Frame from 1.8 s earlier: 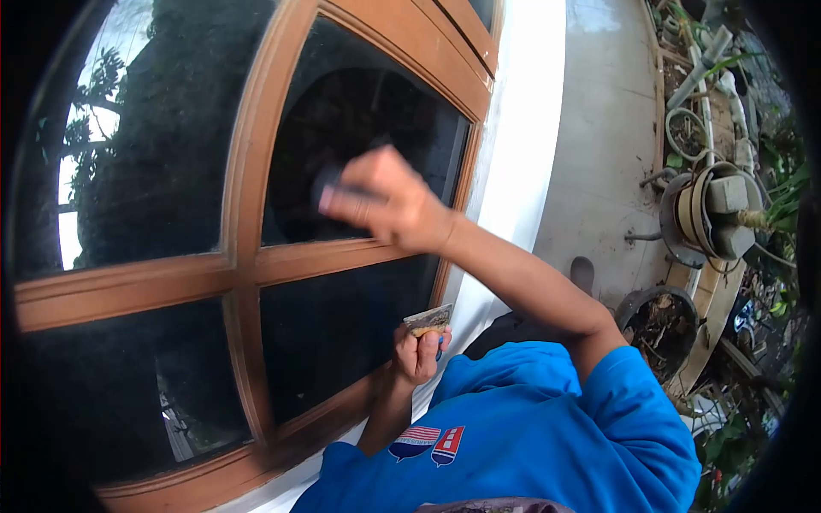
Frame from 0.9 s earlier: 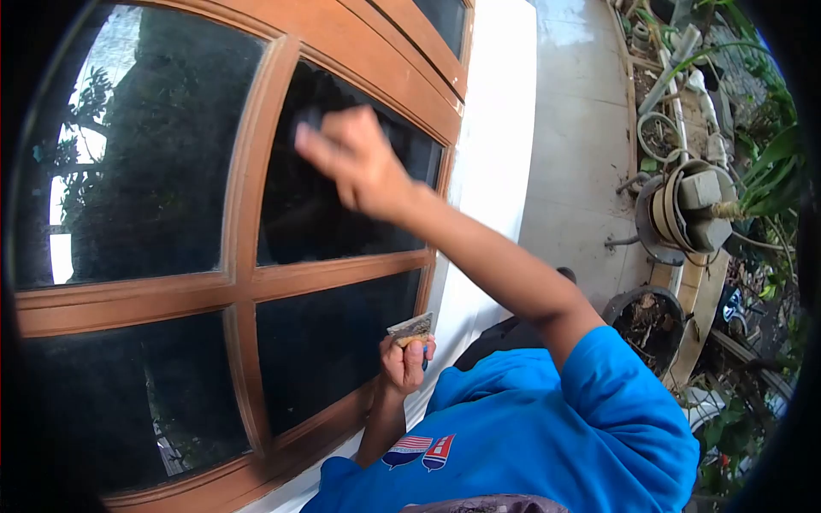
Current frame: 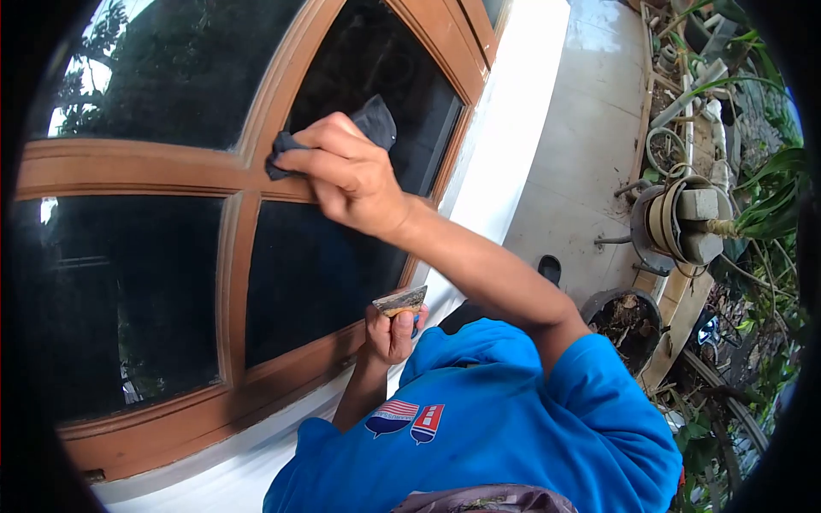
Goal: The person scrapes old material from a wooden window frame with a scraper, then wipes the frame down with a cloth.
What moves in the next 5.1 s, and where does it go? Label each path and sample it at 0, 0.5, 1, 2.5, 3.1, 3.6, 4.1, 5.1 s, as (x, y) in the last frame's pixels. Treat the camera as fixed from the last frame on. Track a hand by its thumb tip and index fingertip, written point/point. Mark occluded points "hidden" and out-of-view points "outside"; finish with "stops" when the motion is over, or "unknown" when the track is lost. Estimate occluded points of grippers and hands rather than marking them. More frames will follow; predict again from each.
dark grey cloth: (366, 126) (368, 184) (305, 205) (314, 269) (380, 300) (387, 304) (368, 272) (462, 64)
metal scraper with blue and black handle: (403, 308) (396, 326) (364, 395) (388, 406) (375, 405) (368, 387) (371, 353) (469, 126)
left hand: (407, 313)/(419, 305) (400, 329)/(410, 327) (369, 400)/(383, 390) (387, 409)/(400, 399) (376, 410)/(397, 395) (379, 389)/(394, 377) (380, 359)/(396, 346) (477, 125)/(483, 134)
right hand: (331, 179)/(302, 166) (378, 194)/(366, 177) (303, 269)/(279, 238) (337, 287)/(308, 280) (380, 308)/(369, 286) (394, 309)/(386, 278) (380, 283)/(358, 268) (466, 81)/(467, 44)

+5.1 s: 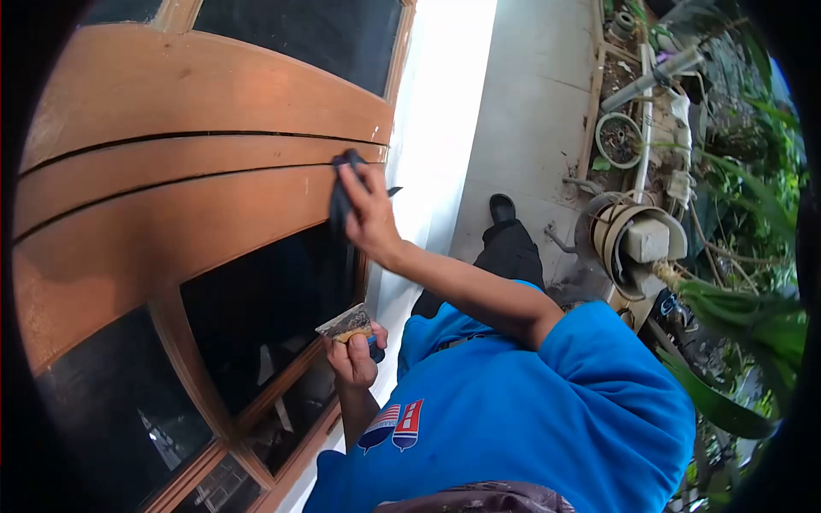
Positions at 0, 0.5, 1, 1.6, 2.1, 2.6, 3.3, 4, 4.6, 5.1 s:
dark grey cloth: (343, 190) (302, 189) (289, 196) (319, 137) (373, 142) (367, 162) (323, 182) (153, 157) (370, 213) (361, 211)
metal scraper with blue and black handle: (351, 331) (330, 330) (307, 370) (308, 358) (322, 332) (349, 202) (343, 291) (295, 373) (341, 288) (342, 279)
left hand: (358, 334)/(367, 327) (343, 333)/(356, 323) (316, 367)/(334, 352) (317, 357)/(332, 344) (333, 335)/(349, 322) (359, 227)/(361, 223) (353, 310)/(354, 284) (318, 370)/(310, 347) (354, 301)/(354, 274) (353, 290)/(355, 268)
right hand: (354, 202)/(342, 164) (310, 234)/(286, 196) (285, 227)/(270, 202) (303, 132)/(338, 74) (361, 145)/(389, 97) (354, 173)/(383, 128) (312, 164)/(341, 115) (86, 244)/(46, 186) (362, 214)/(367, 184) (352, 221)/(373, 182)

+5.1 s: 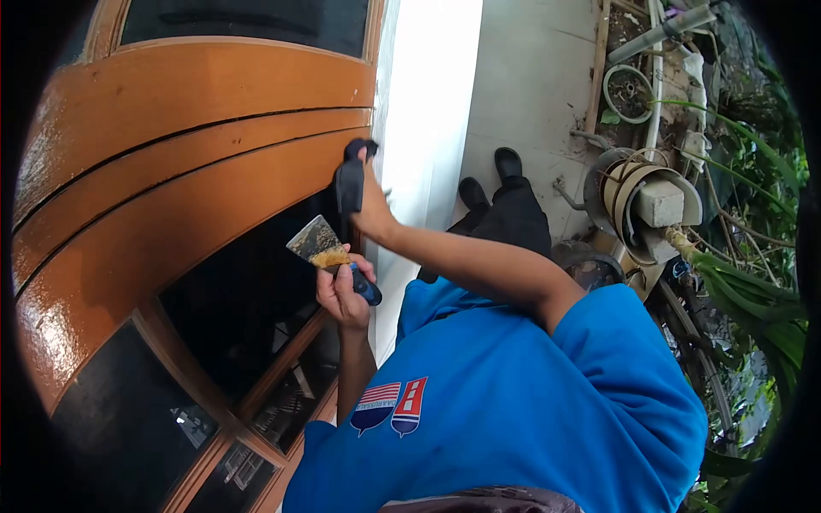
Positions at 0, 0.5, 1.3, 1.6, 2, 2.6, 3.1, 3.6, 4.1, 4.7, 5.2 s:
dark grey cloth: (350, 180) (423, 210) (409, 215) (398, 202) (387, 191) (387, 216) (394, 202) (402, 187) (397, 158) (354, 114) (353, 114)
metal scraper with blue and black handle: (331, 256) (370, 228) (391, 197) (417, 200) (392, 143) (372, 123) (370, 114) (376, 169) (374, 179) (353, 199) (338, 191)
left hand: (343, 266)/(344, 243) (372, 235)/(385, 225) (398, 205)/(409, 200) (414, 208)/(417, 200) (396, 182)/(379, 153) (373, 157)/(372, 146) (370, 154)/(368, 140) (387, 173)/(403, 173) (377, 186)/(396, 188) (364, 201)/(384, 205) (347, 192)/(362, 193)
right hand: (342, 190)/(361, 148) (412, 215)/(412, 192) (412, 267)/(416, 220) (434, 241)/(425, 199) (408, 188)/(404, 153) (380, 164)/(377, 133) (376, 157)/(376, 126) (430, 181)/(429, 154) (403, 154)/(388, 150) (361, 93)/(365, 89) (362, 90)/(363, 86)

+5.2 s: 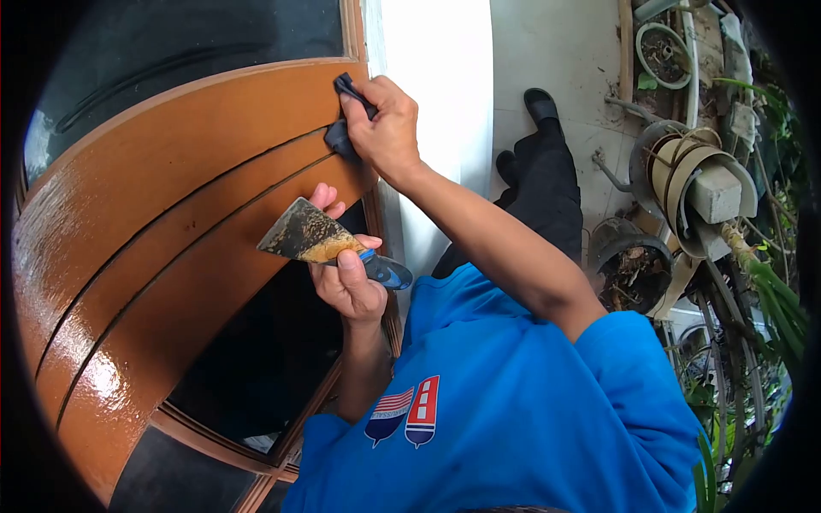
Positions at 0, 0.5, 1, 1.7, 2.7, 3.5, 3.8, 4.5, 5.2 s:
dark grey cloth: (341, 131) (342, 132) (343, 141) (369, 141) (342, 116) (367, 187) (375, 191) (421, 249) (404, 242)
metal scraper with blue and black handle: (331, 246) (329, 239) (326, 231) (300, 204) (301, 198) (339, 240) (332, 264) (355, 253) (384, 214)
left hand: (341, 251)/(365, 239) (339, 243)/(365, 228) (338, 233)/(361, 216) (328, 202)/(335, 184) (324, 213)/(320, 174) (358, 255)/(356, 222) (352, 271)/(345, 235) (374, 264)/(374, 243) (406, 245)/(389, 217)
right hand: (346, 98)/(347, 92) (351, 105)/(349, 96) (352, 110)/(349, 103) (365, 116)/(365, 110) (350, 89)/(352, 87) (377, 162)/(378, 162) (386, 160)/(381, 148) (419, 226)/(414, 215) (392, 246)/(394, 212)

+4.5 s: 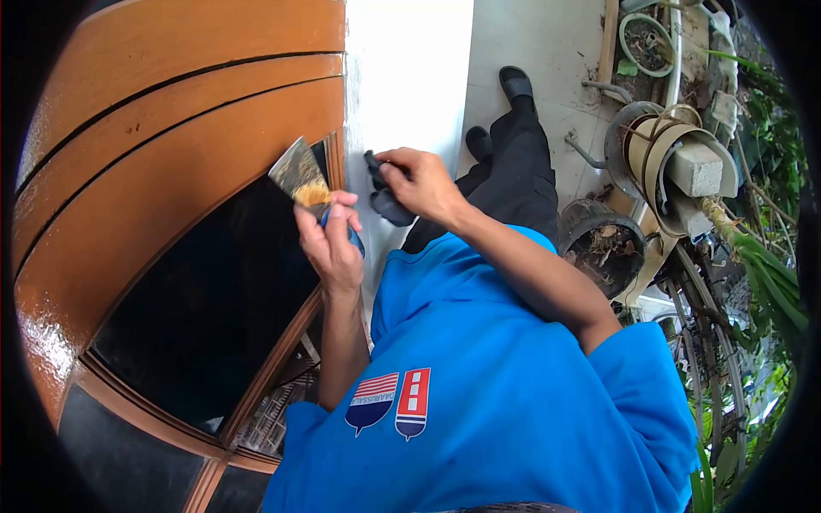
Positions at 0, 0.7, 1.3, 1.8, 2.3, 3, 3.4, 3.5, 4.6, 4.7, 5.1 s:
dark grey cloth: (386, 199) (368, 188) (413, 176) (374, 225) (367, 217) (364, 214) (368, 208) (369, 206) (374, 208) stops
metal scraper with blue and black handle: (313, 194) (348, 158) (343, 148) (344, 142) (346, 133) (342, 131) (345, 122) stops
left hand: (333, 205)/(334, 184) (370, 193)/(352, 164) (355, 186)/(353, 163) (356, 179)/(350, 154) (351, 170)/(356, 148) (344, 158)/(353, 140) (349, 153)/(349, 136) stops
right hand: (385, 172)/(379, 162) (354, 189)/(358, 156) (346, 174)/(353, 150) (344, 159)/(350, 164) (339, 146)/(348, 165) (336, 137)/(347, 161) (342, 135)/(352, 155) stops

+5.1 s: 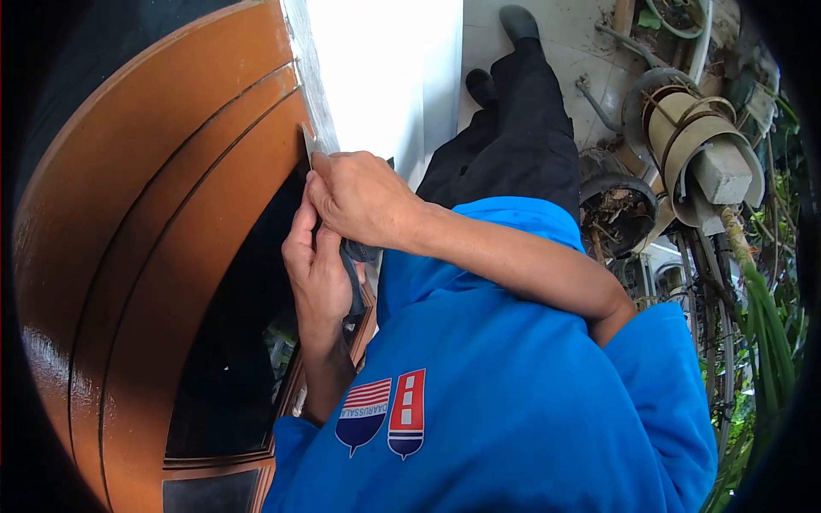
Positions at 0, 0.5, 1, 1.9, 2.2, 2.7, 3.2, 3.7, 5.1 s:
dark grey cloth: (363, 251) (363, 252) (363, 248) (365, 246) (369, 250) (373, 247) (309, 187) (320, 205) (342, 211)
metal scraper with blue and black handle: (313, 154) (313, 155) (313, 155) (313, 152) (316, 157) (314, 168) (288, 252) (301, 253) (315, 197)
left hand: (327, 208)/(320, 174) (328, 208)/(318, 174) (328, 205)/(322, 173) (331, 207)/(322, 174) (334, 213)/(324, 176) (333, 219)/(321, 182) (305, 276)/(278, 228) (316, 280)/(292, 230) (318, 232)/(327, 194)
right hand: (311, 176)/(329, 188) (307, 175)/(328, 185) (310, 174)/(330, 185) (311, 176)/(331, 186) (314, 179)/(332, 187) (319, 180)/(329, 178) (318, 166)/(316, 156) (325, 169)/(324, 164) (319, 217)/(324, 176)

